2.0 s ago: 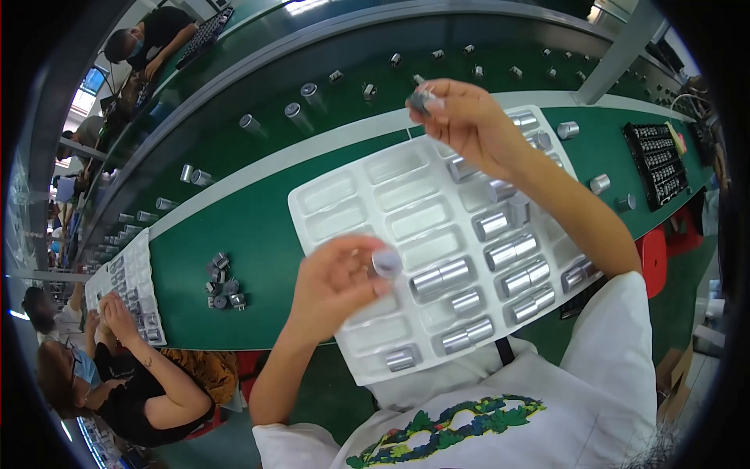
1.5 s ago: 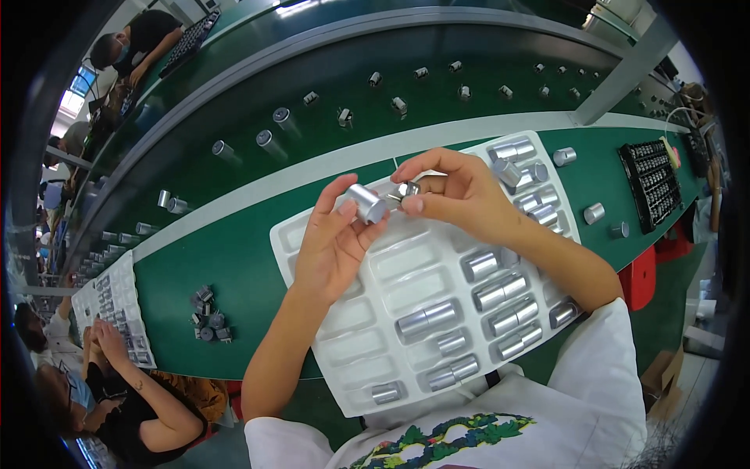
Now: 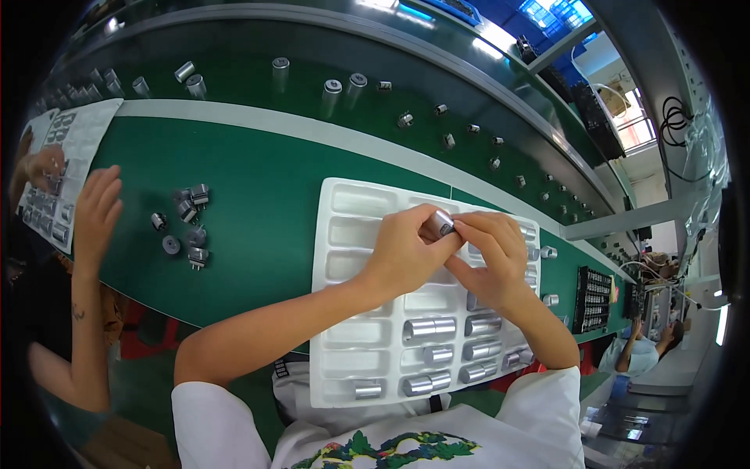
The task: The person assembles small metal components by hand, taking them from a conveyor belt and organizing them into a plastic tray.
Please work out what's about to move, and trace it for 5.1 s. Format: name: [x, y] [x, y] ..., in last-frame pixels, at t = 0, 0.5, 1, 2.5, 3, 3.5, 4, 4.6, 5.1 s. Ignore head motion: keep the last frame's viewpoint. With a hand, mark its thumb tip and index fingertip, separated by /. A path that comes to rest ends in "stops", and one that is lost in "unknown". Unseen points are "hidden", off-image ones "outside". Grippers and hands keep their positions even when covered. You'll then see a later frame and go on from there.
silver cylindrical shell: [439, 223] [427, 125] hidden [451, 106] stops
silver cylindrical shell: [417, 328] hidden hidden [443, 220] [444, 234] [426, 207] [433, 215] [433, 213] [443, 222]
small gray plug insert: hidden hidden hidden [473, 216] [447, 275] [420, 276] [418, 276] [431, 266] [477, 234]
left hand: [457, 236]/[452, 225] [411, 390]/[429, 356] [419, 356]/[438, 336] [429, 219]/[431, 198] [437, 241]/[435, 223] [412, 199]/[412, 192] [418, 208]/[419, 200] [415, 209]/[418, 198] [427, 223]/[430, 206]
right hand: [453, 250]/[458, 228] [429, 131]/[431, 113] [396, 114]/[387, 101] [474, 236]/[474, 206] [464, 234]/[466, 218] [425, 293]/[428, 268] [424, 293]/[427, 278] [445, 261]/[431, 255] [463, 241]/[458, 218]

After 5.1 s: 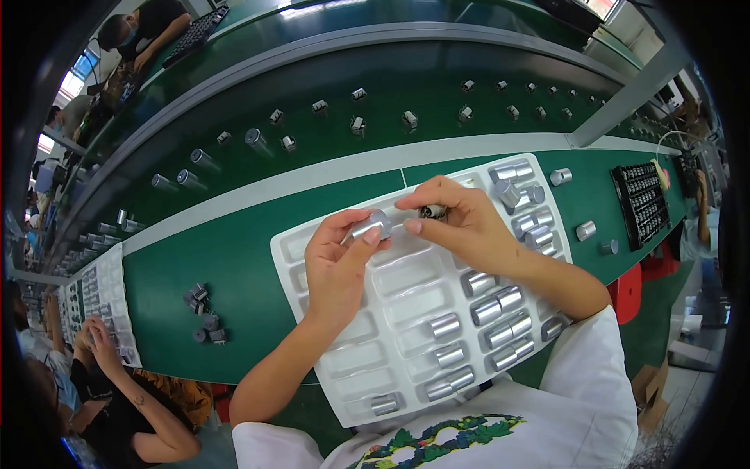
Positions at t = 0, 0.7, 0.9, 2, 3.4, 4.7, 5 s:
silver cylindrical shell: [371, 227] [385, 233] [382, 232] hidden [264, 137] stops
small gray plug insert: [431, 212] [403, 230] [402, 228] hidden hidden hidden hidden
silver cylindrical shell: [444, 325] [444, 325] [444, 325] [444, 325] [438, 334] [428, 317] [442, 307]
small gray plug insert: hidden hidden hidden hidden [454, 144] [452, 313] [430, 295]
left hand: [367, 231]/[365, 210] [389, 247]/[379, 218] [386, 245]/[375, 215] [385, 232]/[404, 214] [427, 348]/[432, 323] [415, 319]/[426, 292] [402, 296]/[420, 265]
right hand: [415, 230]/[400, 207] [415, 243]/[391, 209] [415, 249]/[401, 208] [386, 259]/[370, 229] [458, 135]/[436, 131] [465, 329]/[456, 304] [446, 324]/[439, 288]

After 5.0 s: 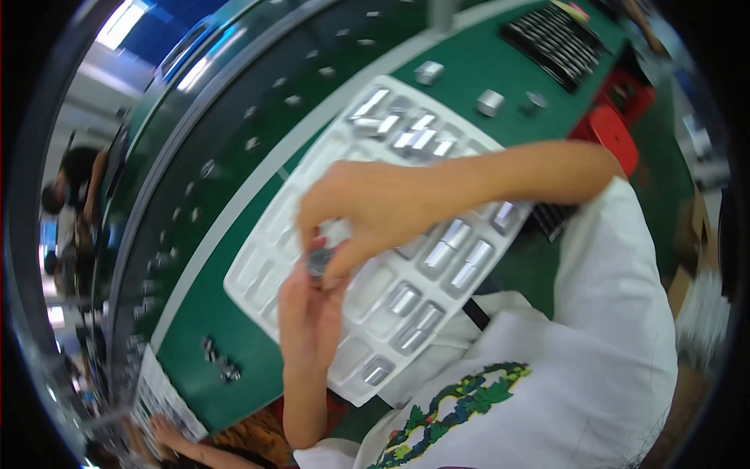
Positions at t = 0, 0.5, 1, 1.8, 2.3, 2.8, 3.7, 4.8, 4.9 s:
silver cylindrical shell: [318, 265] [313, 189] [312, 105] hidden hidden [192, 207] stops
silver cylindrical shell: [404, 299] [404, 299] [404, 299] hidden hidden [271, 198] [275, 213] [254, 209] [256, 207]
small gray plug insert: hidden hidden hidden hidden hidden [254, 147] [261, 170] [279, 198] [280, 198]
left hand: [290, 272]/[316, 238] [308, 259]/[320, 227] [396, 277]/[375, 226] [420, 309]/[404, 285] [395, 318]/[392, 299] [262, 197]/[271, 176] [269, 222]/[269, 203] [270, 217]/[259, 192] [270, 215]/[262, 190]
right hand: [341, 277]/[317, 250] [359, 288]/[339, 263] [314, 131]/[296, 105] [248, 177]/[235, 178] [217, 181]/[216, 168] [261, 156]/[258, 160] [252, 160]/[247, 170] [292, 214]/[268, 190] [292, 212]/[269, 188]

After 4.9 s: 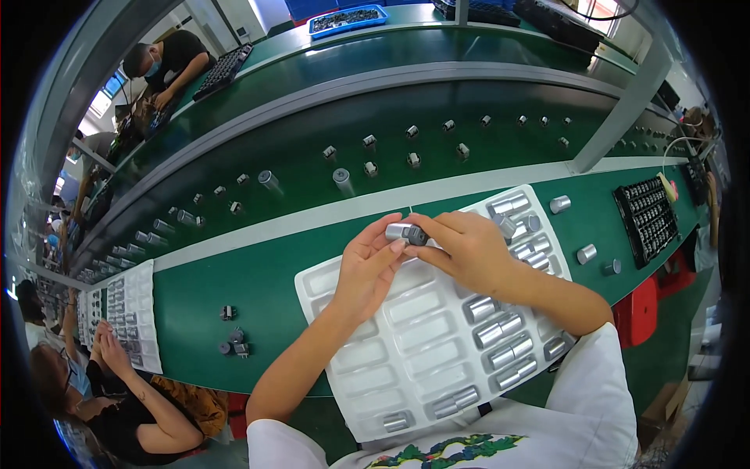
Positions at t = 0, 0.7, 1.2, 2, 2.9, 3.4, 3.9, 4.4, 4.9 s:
silver cylindrical shell: [397, 232] [406, 243] [383, 146] [357, 154] stops
silver cylindrical shell: [458, 254] [458, 254] [458, 254] [474, 255] [441, 215] [448, 223] [429, 162] [331, 160] [331, 160]
small gray plug insert: hidden hidden hidden [406, 141] [460, 217] [448, 234] hidden hidden hidden
silver cylindrical shell: [496, 270] [496, 270] [496, 270] [496, 270] [496, 270] [496, 270] [496, 270] [490, 249] [483, 227]
left hand: [395, 243]/[398, 215] [427, 252]/[430, 228] [452, 265]/[441, 230] [473, 269]/[472, 243] [440, 221]/[441, 204] [454, 235]/[455, 223] [505, 283]/[496, 242] [527, 329]/[536, 302] [542, 311]/[542, 304]
right hand: [418, 254]/[413, 222] [430, 263]/[420, 239] [384, 156]/[396, 147] [406, 151]/[404, 144] [467, 233]/[466, 206] [454, 250]/[456, 226] [422, 172]/[418, 154] [328, 188]/[332, 173] [383, 185]/[375, 173]

